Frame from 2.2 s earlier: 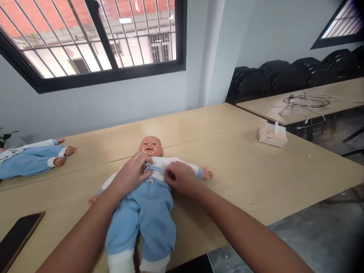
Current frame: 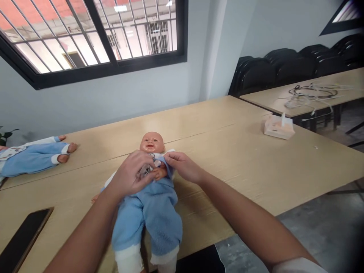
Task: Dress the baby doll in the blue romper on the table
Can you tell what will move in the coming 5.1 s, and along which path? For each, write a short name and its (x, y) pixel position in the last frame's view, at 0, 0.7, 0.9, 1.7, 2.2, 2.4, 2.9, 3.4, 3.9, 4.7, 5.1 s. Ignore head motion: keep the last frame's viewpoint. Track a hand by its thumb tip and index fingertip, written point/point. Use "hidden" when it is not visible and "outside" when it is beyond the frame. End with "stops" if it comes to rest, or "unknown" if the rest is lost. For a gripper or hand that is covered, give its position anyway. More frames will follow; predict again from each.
baby doll in white top: (149, 187) (151, 188) (152, 189) (154, 184) (156, 183) (155, 181) (156, 184) (150, 186) (144, 195) (147, 197) (149, 194)
blue romper: (148, 205) (151, 208) (152, 211) (152, 205) (152, 203) (155, 206) (154, 195) (156, 189) (150, 199) (153, 197) (150, 202)
left hand: (157, 172)/(156, 165) (164, 183)/(169, 170) (161, 192)/(171, 177) (145, 170)/(140, 164) (159, 177)/(156, 173) (185, 190)/(186, 193) (183, 215)/(191, 201) (124, 237)/(125, 230) (131, 250)/(134, 247) (123, 258)/(126, 253) outside
right hand: (162, 158)/(163, 167) (172, 156)/(176, 162) (175, 152)/(179, 158) unknown

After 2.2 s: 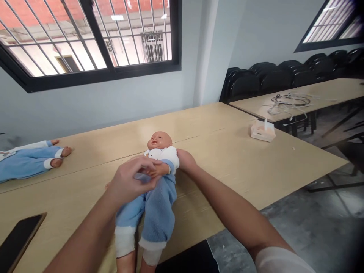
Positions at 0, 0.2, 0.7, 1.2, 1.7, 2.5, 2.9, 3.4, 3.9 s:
baby doll in white top: (154, 182) (153, 180) (154, 183) (148, 184) (144, 192) (146, 193) (148, 191) (145, 203) (146, 202)
blue romper: (150, 201) (153, 204) (152, 192) (153, 189) (148, 197) (151, 195) (149, 200) (150, 204) (150, 210)
left hand: (157, 175)/(155, 172) (180, 187)/(182, 190) (179, 210)/(186, 197) (122, 237)/(123, 230) (130, 247)/(133, 244) (121, 256)/(125, 251) outside outside outside/(158, 272)
right hand: (167, 158)/(166, 157) (170, 154)/(169, 155) (178, 162)/(170, 151) outside (143, 268)/(138, 261) outside (177, 233)/(174, 231) (178, 253)/(179, 252) (176, 269)/outside

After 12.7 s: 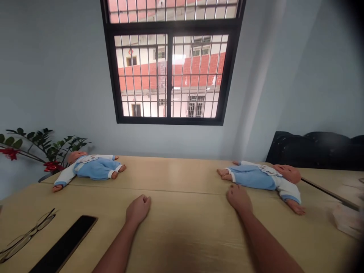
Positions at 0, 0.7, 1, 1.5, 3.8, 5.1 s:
baby doll in white top: (263, 176) (256, 175) (254, 176) (225, 180) (194, 216) (197, 218)
blue romper: (254, 177) (248, 176) (245, 176) (220, 181) (196, 234) (199, 236)
left hand: (150, 196)/(146, 205) (151, 195)/(148, 204) (151, 195)/(148, 204) (152, 196)/(148, 205) (172, 218)/(170, 205) (186, 203)/(188, 207)
right hand: (231, 189)/(230, 187) (222, 176)/(226, 177) (222, 181)/(224, 180) (206, 203)/(205, 197) (191, 182)/(189, 180) (202, 192)/(201, 197)

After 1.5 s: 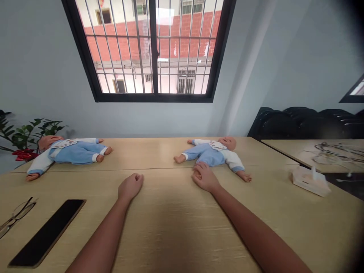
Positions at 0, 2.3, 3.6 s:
baby doll in white top: (213, 154) (183, 188) (185, 189)
blue romper: (208, 155) (184, 203) (187, 204)
left hand: (142, 175)/(139, 183) (162, 192)/(160, 181) (175, 178)/(177, 181)
right hand: (194, 176)/(193, 171) (181, 159)/(178, 157) (191, 167)/(190, 171)

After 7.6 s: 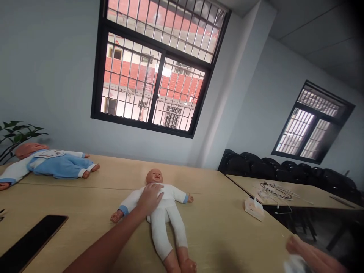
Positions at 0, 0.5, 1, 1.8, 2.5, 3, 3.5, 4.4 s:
blue romper: hidden (224, 271) (213, 271) (172, 237) (168, 240) (171, 237) (171, 235) (174, 233)
left hand: (163, 194)/(165, 190) (181, 255)/(184, 247) (172, 236)/(174, 231) outside/(155, 269) (160, 218)/(156, 212) (160, 214)/(155, 211) (162, 218)/(160, 217) (159, 205)/(162, 209)

